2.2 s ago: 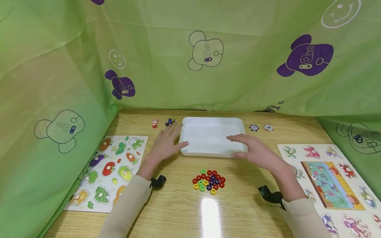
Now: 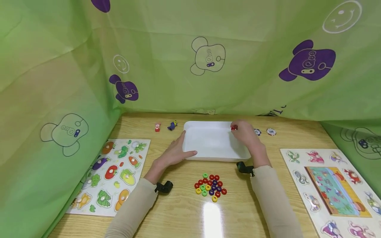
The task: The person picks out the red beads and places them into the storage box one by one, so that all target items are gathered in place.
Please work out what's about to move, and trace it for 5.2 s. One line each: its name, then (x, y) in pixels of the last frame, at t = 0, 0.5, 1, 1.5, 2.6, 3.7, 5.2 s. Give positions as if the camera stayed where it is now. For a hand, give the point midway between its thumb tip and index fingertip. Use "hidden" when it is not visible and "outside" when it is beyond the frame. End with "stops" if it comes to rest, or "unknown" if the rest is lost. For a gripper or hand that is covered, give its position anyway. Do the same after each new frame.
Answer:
red bead: (217, 177) (217, 177) (217, 177) (217, 177) (218, 164) (226, 129) (226, 131)
right hand: (236, 129) (234, 130) (232, 132) (223, 158) (220, 169) (230, 129) (212, 178)

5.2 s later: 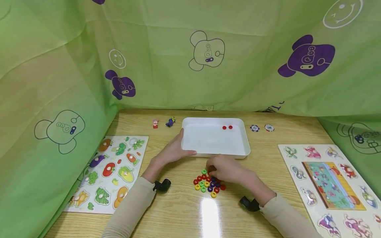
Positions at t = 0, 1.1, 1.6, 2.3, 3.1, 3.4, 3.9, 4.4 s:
red bead: (210, 173) (216, 131) (218, 125) stops
red bead: (219, 179) (219, 179) (219, 179) (219, 179) (219, 179) (219, 179) (219, 175) (214, 146)
right hand: (211, 175) (217, 133) (222, 125) (219, 134) (222, 169) (221, 181) (221, 178) (216, 150)

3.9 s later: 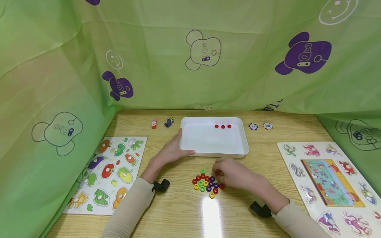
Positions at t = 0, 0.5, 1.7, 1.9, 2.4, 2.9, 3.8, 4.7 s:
red bead: (218, 175) (212, 146) (212, 126) stops
red bead: (222, 186) (222, 186) (222, 186) (222, 186) (222, 186) (222, 186) (222, 186) (214, 158)
right hand: (219, 178) (214, 149) (214, 125) (215, 130) (216, 149) (222, 183) (224, 189) (217, 163)

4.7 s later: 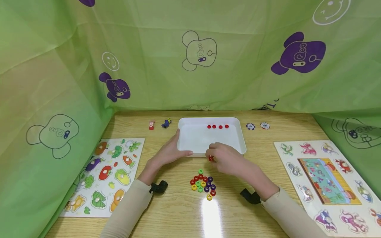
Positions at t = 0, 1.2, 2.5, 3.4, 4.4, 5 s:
red bead: (211, 159) (204, 125) stops
red bead: (205, 178) (205, 178) (205, 178) (204, 178) (212, 138) (226, 127)
right hand: (214, 163) (207, 125) (208, 154) (207, 181) (214, 140) (229, 128)

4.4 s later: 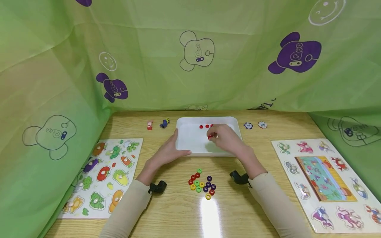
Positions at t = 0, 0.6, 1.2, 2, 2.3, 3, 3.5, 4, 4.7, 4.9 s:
red bead: (210, 138) (224, 127) stops
red bead: (198, 175) (198, 175) (198, 175) (198, 175) (198, 175) (198, 174) (199, 165) (207, 140) (215, 127) (217, 128)
right hand: (212, 139) (227, 127) (227, 127) (211, 147) (204, 166) (201, 179) (201, 169) (209, 143) (219, 129) (221, 129)

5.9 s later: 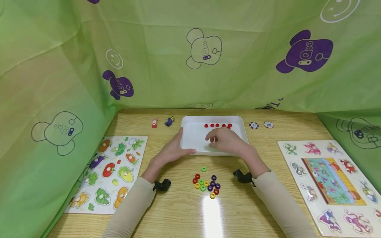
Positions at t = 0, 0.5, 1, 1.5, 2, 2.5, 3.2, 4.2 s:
red bead: (197, 176) (197, 176) (196, 176) (195, 176) (203, 152) (208, 133) (216, 127) (216, 129)
right hand: (212, 143) (202, 167) (198, 179) (198, 178) (206, 154) (211, 135) (220, 128) (212, 144)

